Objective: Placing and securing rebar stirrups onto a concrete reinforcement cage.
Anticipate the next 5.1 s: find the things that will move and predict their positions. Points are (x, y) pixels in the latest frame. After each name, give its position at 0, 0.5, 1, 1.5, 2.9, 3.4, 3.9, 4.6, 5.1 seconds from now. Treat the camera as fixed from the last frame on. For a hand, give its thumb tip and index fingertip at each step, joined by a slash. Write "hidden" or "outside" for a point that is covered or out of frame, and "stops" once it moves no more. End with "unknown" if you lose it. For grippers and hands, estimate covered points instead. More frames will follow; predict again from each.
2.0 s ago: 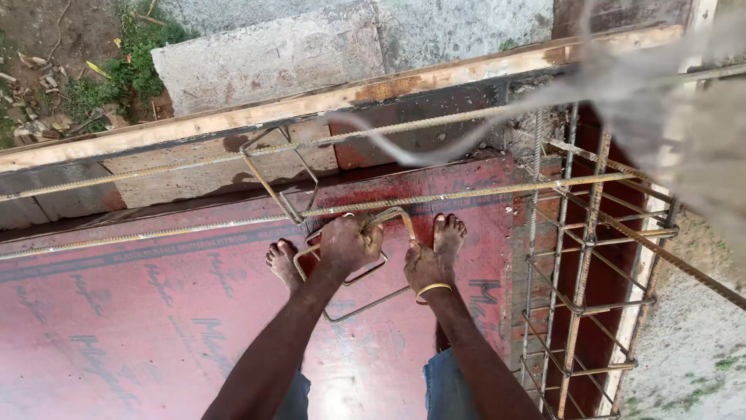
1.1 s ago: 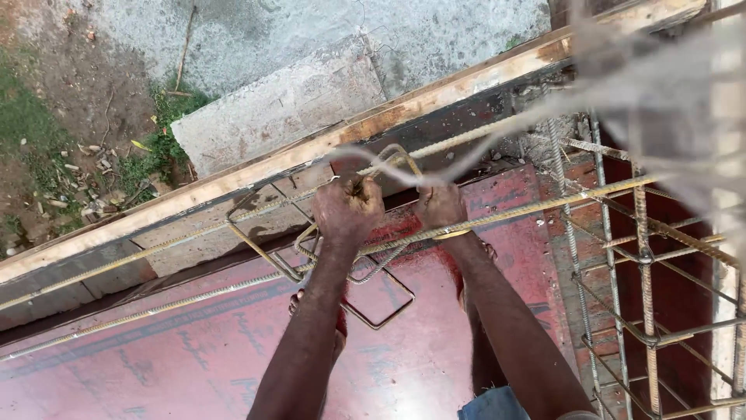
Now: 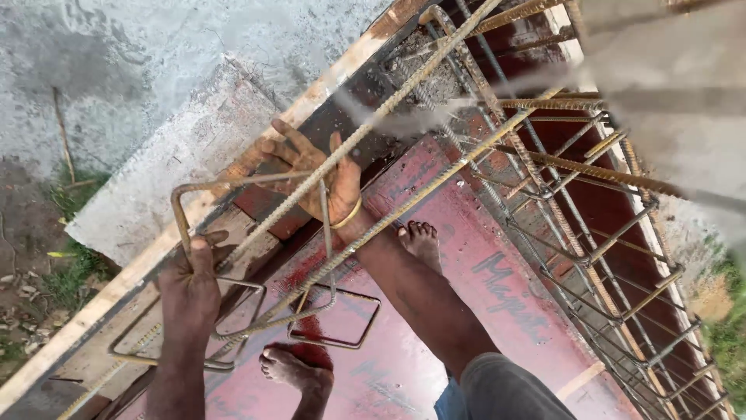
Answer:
rectangular rebar stirrup: (256, 251) (205, 341) (185, 303) (185, 342) outside outside (191, 315) (308, 218) (308, 218)
rectangular rebar stirrup: (335, 316) (335, 316) (336, 310) (323, 314) outside (406, 409) (416, 338) (401, 367) (356, 360)
left hand: (195, 234)/(215, 235) (272, 359)/(238, 356) (220, 295)/(123, 286) (207, 304)/(164, 287) outside outside (206, 332)/(200, 325) (286, 311)/(307, 318) (277, 366)/(278, 363)
right hand: (336, 122)/(273, 115) (359, 262)/(360, 254) (332, 283)/(331, 268) (340, 337)/(332, 317) outside/(381, 364) (423, 413)/outside outside (406, 406)/outside (371, 331)/(395, 356)

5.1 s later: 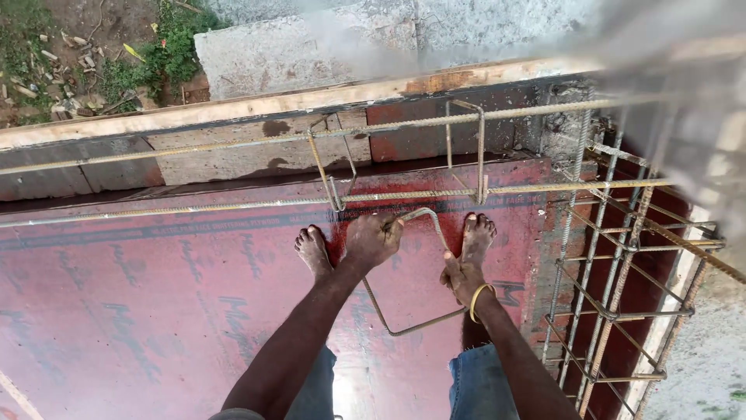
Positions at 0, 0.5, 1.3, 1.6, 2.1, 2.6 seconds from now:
rectangular rebar stirrup: (408, 271) (401, 207) (408, 184) (408, 190) (411, 172) (381, 155)
left hand: (401, 222)/(395, 224) (390, 161)/(381, 162) (395, 134)/(380, 121) (391, 132)/(373, 122) (381, 121)/(372, 118) (371, 150)/(372, 160)
right hand: (449, 253)/(447, 282) (429, 194)/(433, 214) (436, 204)/(446, 192) (447, 247)/(415, 229) (450, 253)/(419, 232) (450, 233)/(418, 230)

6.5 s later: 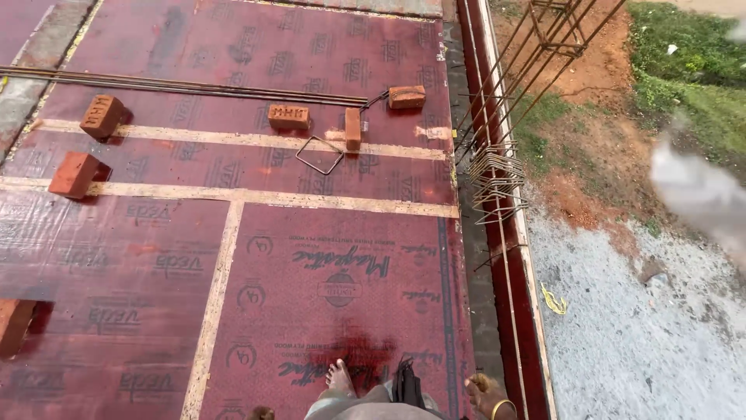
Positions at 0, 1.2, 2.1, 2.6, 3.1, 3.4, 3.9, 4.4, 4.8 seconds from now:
left hand: (270, 377)/(265, 381) (297, 46)/(294, 50) unknown
right hand: (467, 377)/(468, 382) (436, 118)/(437, 123) outside/(444, 2) unknown

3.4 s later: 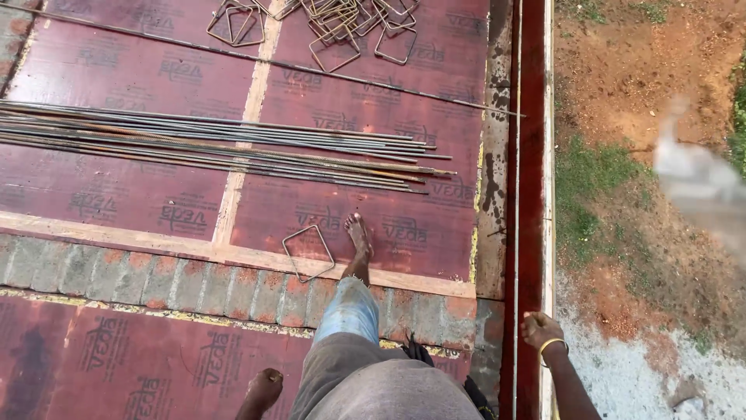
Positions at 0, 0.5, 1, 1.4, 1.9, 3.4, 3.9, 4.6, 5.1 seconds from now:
large bunch of rebar stirrups: (335, 18) (335, 18) (335, 18) (335, 18) (335, 18) (329, 14) outside (294, 2) outside
small bunch of rebar stirrups: (371, 12) (371, 12) (371, 12) (371, 12) (371, 12) (371, 12) (371, 12) (337, 37) (345, 39)
left hand: (278, 370)/(277, 371) (283, 76)/(282, 78) (293, 19)/(291, 24) outside outside (307, 34)/(313, 32) outside outside/(295, 3) outside
right hand: (521, 318)/(519, 319) (461, 180)/(461, 184) (452, 91)/(451, 91) outside outside (341, 18)/(328, 10) outside (320, 28)/(315, 23) (338, 12)/(336, 12)

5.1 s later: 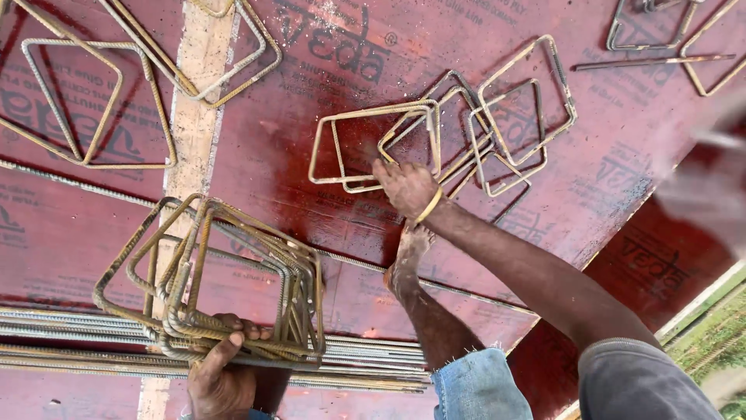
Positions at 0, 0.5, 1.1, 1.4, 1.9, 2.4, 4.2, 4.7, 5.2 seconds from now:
large bunch of rebar stirrups: (221, 282) (233, 274) (218, 269) (224, 273) (237, 256) (224, 258) hidden hidden outside
small bunch of rebar stirrups: (385, 142) (393, 157) (368, 151) (418, 168) (522, 113) (510, 121) outside outside outside
left hand: (234, 342)/(234, 325) (240, 328)/(242, 312) (205, 317)/(211, 307) (198, 313)/(212, 306) (228, 304)/(237, 301) (218, 300)/(224, 298) unknown
right hand: (388, 183)/(381, 167) (410, 196)/(410, 178) (405, 204)/(412, 188) (495, 167)/(496, 175) (503, 174)/(522, 140) (471, 169)/(521, 131) outside outside outside

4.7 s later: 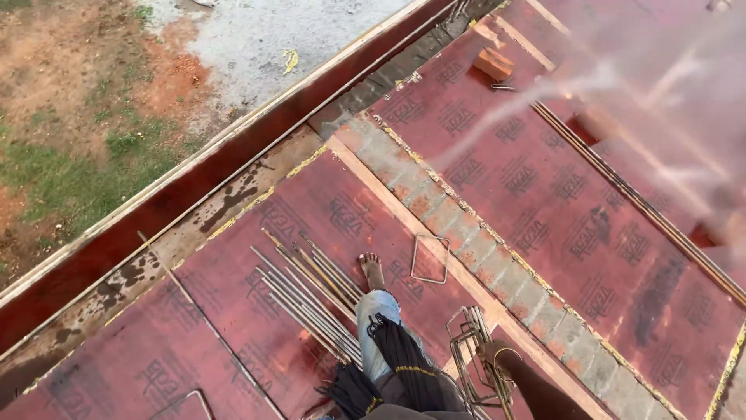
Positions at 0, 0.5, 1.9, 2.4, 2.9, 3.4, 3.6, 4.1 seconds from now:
large bunch of rebar stirrups: hidden (326, 206) (454, 101) (445, 115) (452, 110) (431, 98) stops
small bunch of rebar stirrups: (480, 362) (466, 258) (472, 106) (462, 114) (472, 121) (485, 114) stops
right hand: (475, 350)/(479, 358) (477, 230)/(481, 234) (494, 56)/(490, 68) (477, 76)/(480, 87) (487, 75)/(488, 84) (505, 7)/(499, 16) outside outside

